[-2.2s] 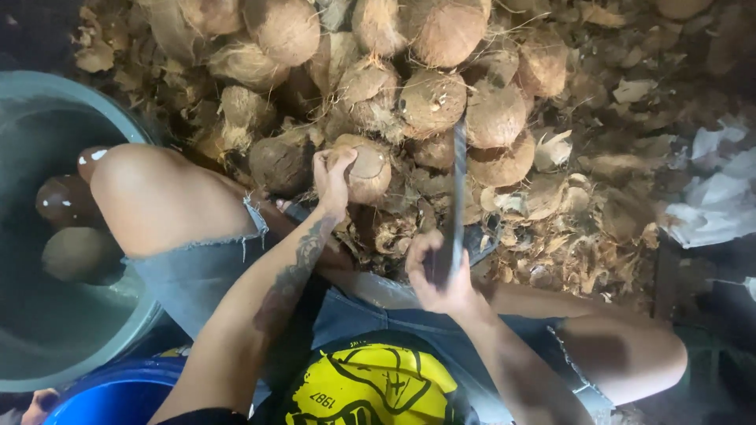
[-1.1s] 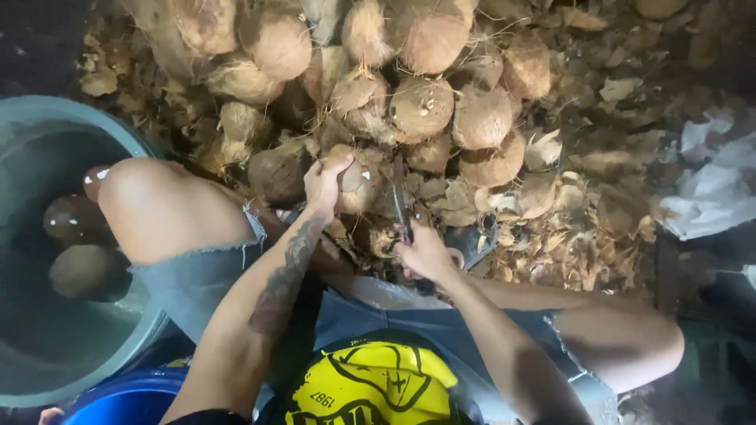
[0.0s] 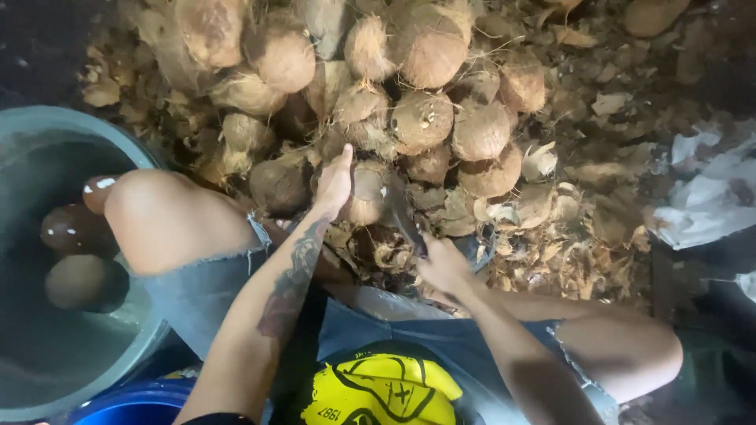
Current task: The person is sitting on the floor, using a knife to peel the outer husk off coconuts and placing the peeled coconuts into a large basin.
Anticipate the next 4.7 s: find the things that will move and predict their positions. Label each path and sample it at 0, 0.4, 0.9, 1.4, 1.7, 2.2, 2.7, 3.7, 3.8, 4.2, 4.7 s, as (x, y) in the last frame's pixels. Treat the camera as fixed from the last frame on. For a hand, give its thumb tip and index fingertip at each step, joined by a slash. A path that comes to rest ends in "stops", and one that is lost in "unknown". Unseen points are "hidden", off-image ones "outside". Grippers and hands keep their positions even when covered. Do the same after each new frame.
curved knife with pink and black handle: (409, 227) (413, 228) (461, 223) (403, 244) (468, 286) (408, 222) (409, 230) (385, 235) (403, 229) (406, 238) (417, 222)
left hand: (347, 147)/(349, 162) (349, 144)/(349, 161) (357, 168)/(348, 172) (354, 168)/(347, 169) (353, 162)/(347, 164) (349, 162)/(345, 163) (346, 163)/(344, 164) (357, 165)/(350, 172) stops
right hand: (414, 269)/(417, 256) (411, 266)/(417, 266) (410, 268)/(414, 266) (398, 274)/(404, 281) (403, 272)/(410, 270) (404, 265)/(412, 269) (402, 262)/(404, 273) (403, 272)/(399, 262) (395, 266)/(399, 263) (399, 268)/(401, 252) (401, 267)/(405, 262)

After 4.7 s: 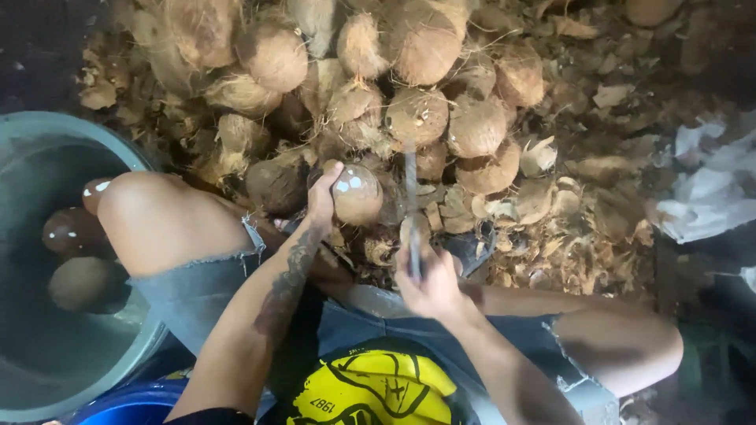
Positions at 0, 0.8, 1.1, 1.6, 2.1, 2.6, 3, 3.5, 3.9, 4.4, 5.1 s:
curved knife with pink and black handle: (413, 218) (424, 217) (492, 285) (398, 229) (389, 236) (490, 226) (399, 233) (481, 282) (402, 222) (396, 232) (398, 233)
left hand: (348, 163)/(347, 169) (350, 162)/(345, 173) (343, 168)/(331, 176) (356, 162)/(341, 159) (356, 162)/(345, 156) (356, 163)/(340, 172) (355, 161)/(344, 168) (346, 161)/(345, 167) (347, 159)/(341, 169) (355, 165)/(346, 166) (344, 165)/(350, 175)
right hand: (398, 264)/(402, 259) (409, 246)/(410, 239) (410, 280)/(416, 284) (392, 261)/(392, 258) (373, 259)/(377, 253) (412, 263)/(421, 267) (396, 266)/(397, 272) (396, 292)/(401, 293) (398, 263)/(404, 281) (396, 259)/(400, 272) (398, 264)/(399, 267)

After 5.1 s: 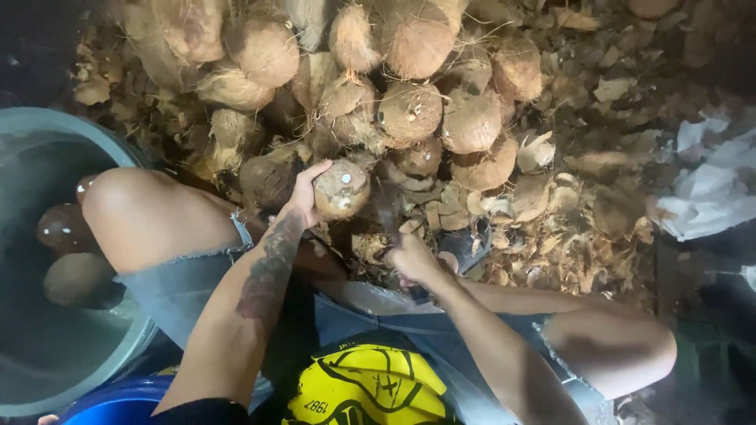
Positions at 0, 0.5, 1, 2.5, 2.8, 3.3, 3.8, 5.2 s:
curved knife with pink and black handle: (391, 230) (382, 225) (411, 224) (391, 216) (458, 195) (411, 218) (399, 224) (388, 219)
left hand: (336, 161)/(344, 171) (334, 162)/(343, 169) (339, 167)/(328, 160) (345, 156)/(342, 156) (360, 177)/(353, 161) (353, 164)/(355, 163) (353, 156)/(357, 164) (329, 162)/(325, 171)
right hand: (390, 261)/(392, 265) (387, 261)/(391, 268) (397, 261)/(397, 265) (379, 253)/(382, 249) (414, 256)/(416, 258) (417, 263)/(421, 263) (405, 275)/(407, 264) (380, 242)/(374, 235)

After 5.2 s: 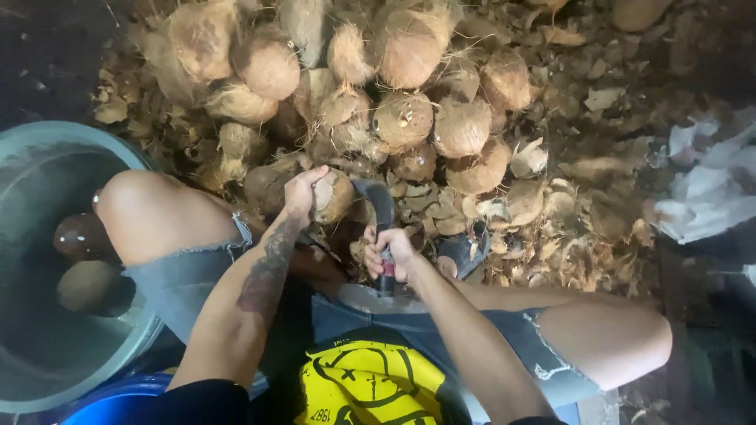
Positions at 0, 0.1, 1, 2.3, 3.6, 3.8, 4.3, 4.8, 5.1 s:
curved knife with pink and black handle: (384, 222) (391, 214) (386, 232) (394, 227) (396, 209) (429, 189) (395, 220) (393, 223) (407, 212)
round coconut with white nicks: (328, 196) (326, 190) (338, 202) (340, 192) (337, 189) (340, 190) (341, 195) (344, 195) (347, 184)
left hand: (328, 167)/(324, 177) (326, 161)/(323, 174) (337, 168)/(334, 178) (345, 166)/(346, 164) (334, 166)/(329, 169) (340, 165)/(335, 168) (340, 172)/(339, 169) (342, 172)/(346, 167) (339, 174)/(339, 157)
right hand: (377, 245)/(371, 238) (386, 232)/(378, 228) (388, 260)/(390, 261) (394, 256)/(395, 258) (385, 237)/(385, 228) (390, 243)/(396, 236) (391, 248)/(391, 247) (397, 257)/(397, 258) (397, 247)/(398, 240)

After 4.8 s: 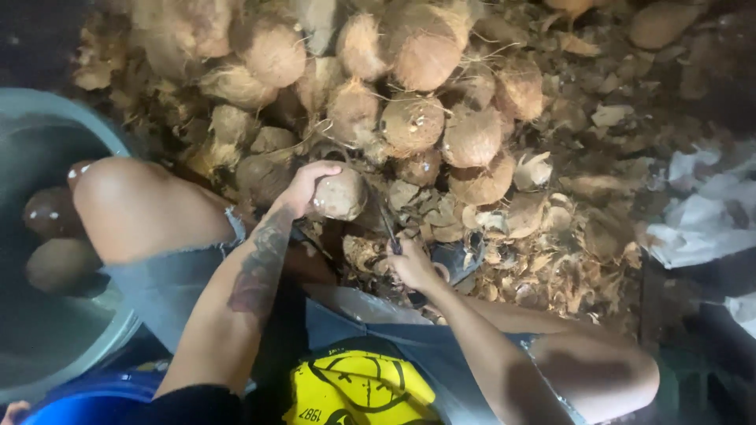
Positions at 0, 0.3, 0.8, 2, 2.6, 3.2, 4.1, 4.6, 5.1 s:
curved knife with pink and black handle: (389, 227) (405, 219) (369, 227) (385, 229) (391, 241) (447, 324) (381, 212) (393, 209) hidden
round coconut with white nicks: (339, 192) (344, 181) (338, 186) (338, 186) (348, 184) (330, 191) (323, 176) (329, 189) (350, 204)
left hand: (339, 169)/(343, 163) (336, 171)/(336, 151) (348, 175)/(324, 161) (341, 170)/(322, 160) (345, 158)/(322, 167) (323, 162)/(326, 176) (290, 142)/(331, 140) (324, 161)/(338, 145) (354, 176)/(361, 166)
right hand: (389, 262)/(390, 263) (392, 256)/(394, 248) (371, 266)/(369, 267) (377, 270)/(378, 269) (382, 277)/(389, 281) (388, 286)/(386, 292) (401, 248)/(396, 232) (410, 223)/(413, 208) (376, 177)/(365, 171)

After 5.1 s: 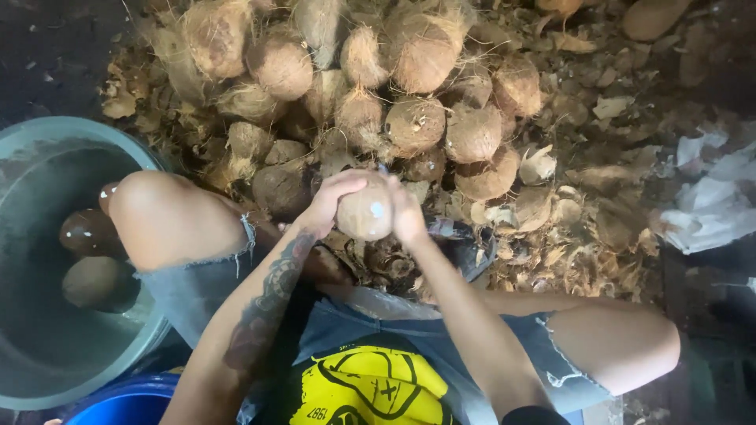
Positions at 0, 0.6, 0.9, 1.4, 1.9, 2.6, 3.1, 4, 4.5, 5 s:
round coconut with white nicks: (365, 205) (376, 199) (349, 153) (47, 240) (217, 220) (165, 204) (158, 200) (158, 200) hidden hidden
brown coconut with fibrous husk: (282, 189) (282, 189) (282, 189) (282, 189) (282, 189) (282, 189) (282, 189) (267, 143) (335, 10) (420, 184)
left hand: (368, 179)/(373, 171) (375, 178)/(375, 159) (302, 151)/(331, 121) outside (26, 337)/outside (24, 338)/outside (165, 194)/(143, 174) (268, 130)/(246, 115) outside (415, 217)/(412, 135)
right hand: (388, 180)/(377, 177) (411, 184)/(386, 183) (355, 152)/(397, 117) (53, 269)/outside (208, 226)/(194, 218) (166, 203)/(158, 189) (183, 56)/(177, 57) (437, 87)/(425, 78) (485, 123)/(471, 113) (503, 116)/(466, 137)

